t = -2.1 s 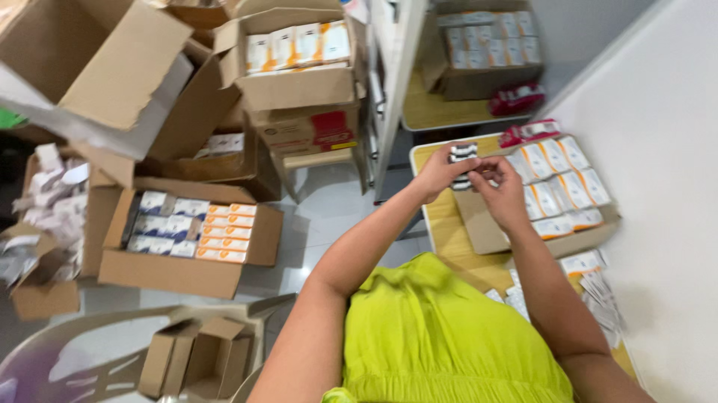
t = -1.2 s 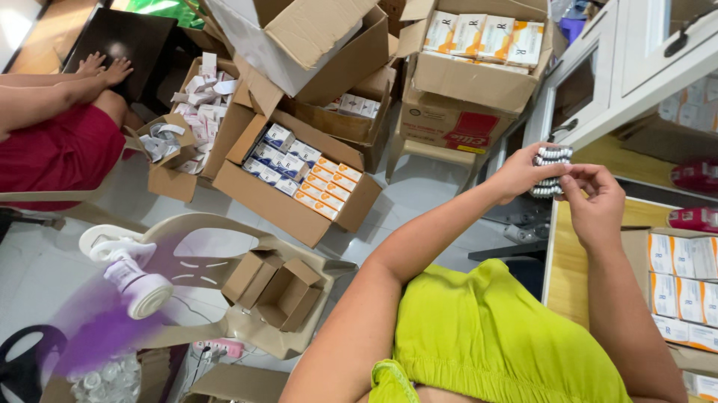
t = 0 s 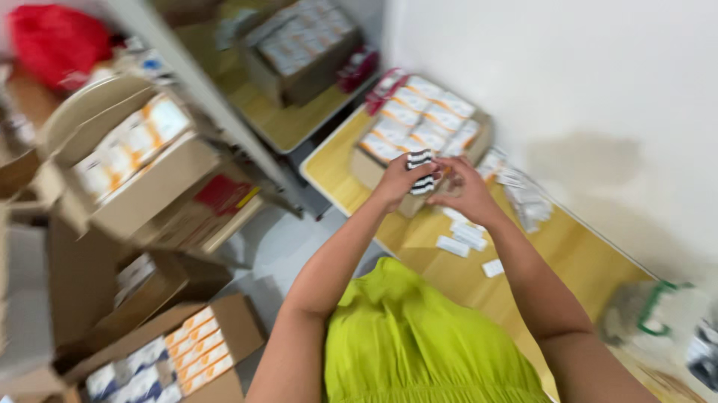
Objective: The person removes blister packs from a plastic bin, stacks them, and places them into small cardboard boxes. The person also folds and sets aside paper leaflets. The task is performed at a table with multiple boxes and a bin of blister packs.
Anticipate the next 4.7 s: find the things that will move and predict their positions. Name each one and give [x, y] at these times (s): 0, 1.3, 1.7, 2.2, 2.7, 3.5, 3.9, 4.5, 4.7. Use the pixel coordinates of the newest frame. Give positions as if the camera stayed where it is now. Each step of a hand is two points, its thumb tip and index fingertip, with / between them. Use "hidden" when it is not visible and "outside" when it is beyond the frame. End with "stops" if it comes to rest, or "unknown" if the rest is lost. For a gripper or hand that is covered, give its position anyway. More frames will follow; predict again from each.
stack of silver blister packs: [421, 172] [507, 210] [504, 223] [504, 230] [506, 239] [505, 239] [503, 224] stops
left hand: [431, 166]/[432, 163] [517, 210]/[516, 201] [515, 221]/[515, 215] [515, 230]/[519, 226] [517, 243]/[521, 238] [519, 245]/[522, 238] [515, 226]/[517, 212] stops
right hand: [430, 203]/[435, 161] [512, 231]/[523, 232] [515, 231]/[519, 222] [496, 249]/[523, 222] [488, 253]/[516, 220] [488, 252]/[520, 218] [516, 235]/[519, 230] [518, 235]/[524, 231] [512, 236]/[520, 228]

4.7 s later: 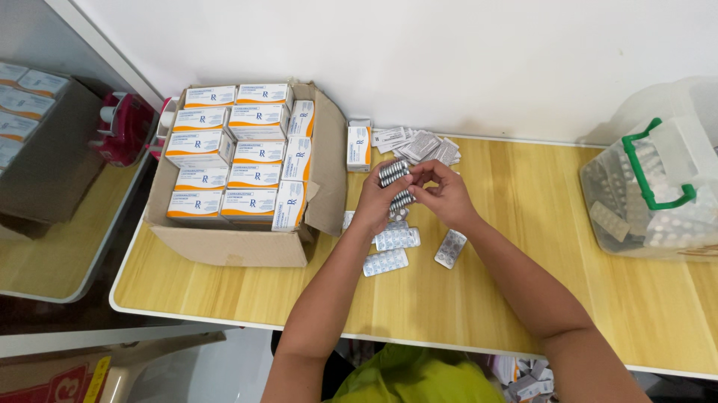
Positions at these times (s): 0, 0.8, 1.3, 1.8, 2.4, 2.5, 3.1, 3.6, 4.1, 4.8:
stack of silver blister packs: [396, 185] [396, 184] [398, 182] [396, 183] [397, 182] [397, 182] [396, 181] [396, 180] [395, 182] [418, 173]
left hand: [409, 176]/[402, 161] [408, 176]/[401, 163] [407, 175]/[400, 163] [407, 174]/[399, 163] [406, 174]/[399, 163] [406, 174]/[399, 163] [406, 174]/[398, 161] [405, 173]/[397, 163] [404, 171]/[401, 167] [422, 168]/[416, 158]
right hand: [411, 188]/[412, 173] [409, 191]/[412, 173] [410, 190]/[413, 170] [406, 193]/[411, 167] [401, 198]/[411, 166] [402, 197]/[410, 166] [397, 203]/[409, 166] [395, 211]/[409, 164] [394, 217]/[404, 164] [414, 192]/[432, 160]

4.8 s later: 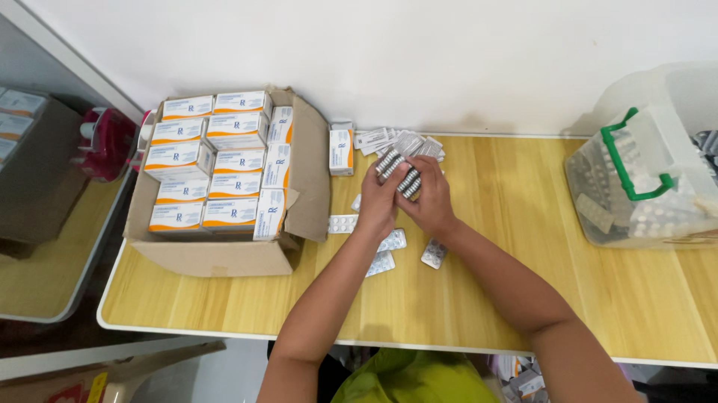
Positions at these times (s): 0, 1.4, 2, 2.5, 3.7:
stack of silver blister packs: [398, 172] [383, 178] [382, 173] [391, 172] [417, 161]
small white and orange medicine box: [341, 149] [341, 149] [341, 149] [341, 149] [352, 160]
left hand: [401, 167]/[396, 158] [389, 174]/[386, 161] [389, 173]/[383, 161] [400, 163]/[393, 157] [357, 183]/[375, 161]
right hand: [396, 191]/[410, 159] [398, 183]/[396, 157] [387, 197]/[390, 158] [391, 193]/[398, 155] [426, 166]/[419, 152]

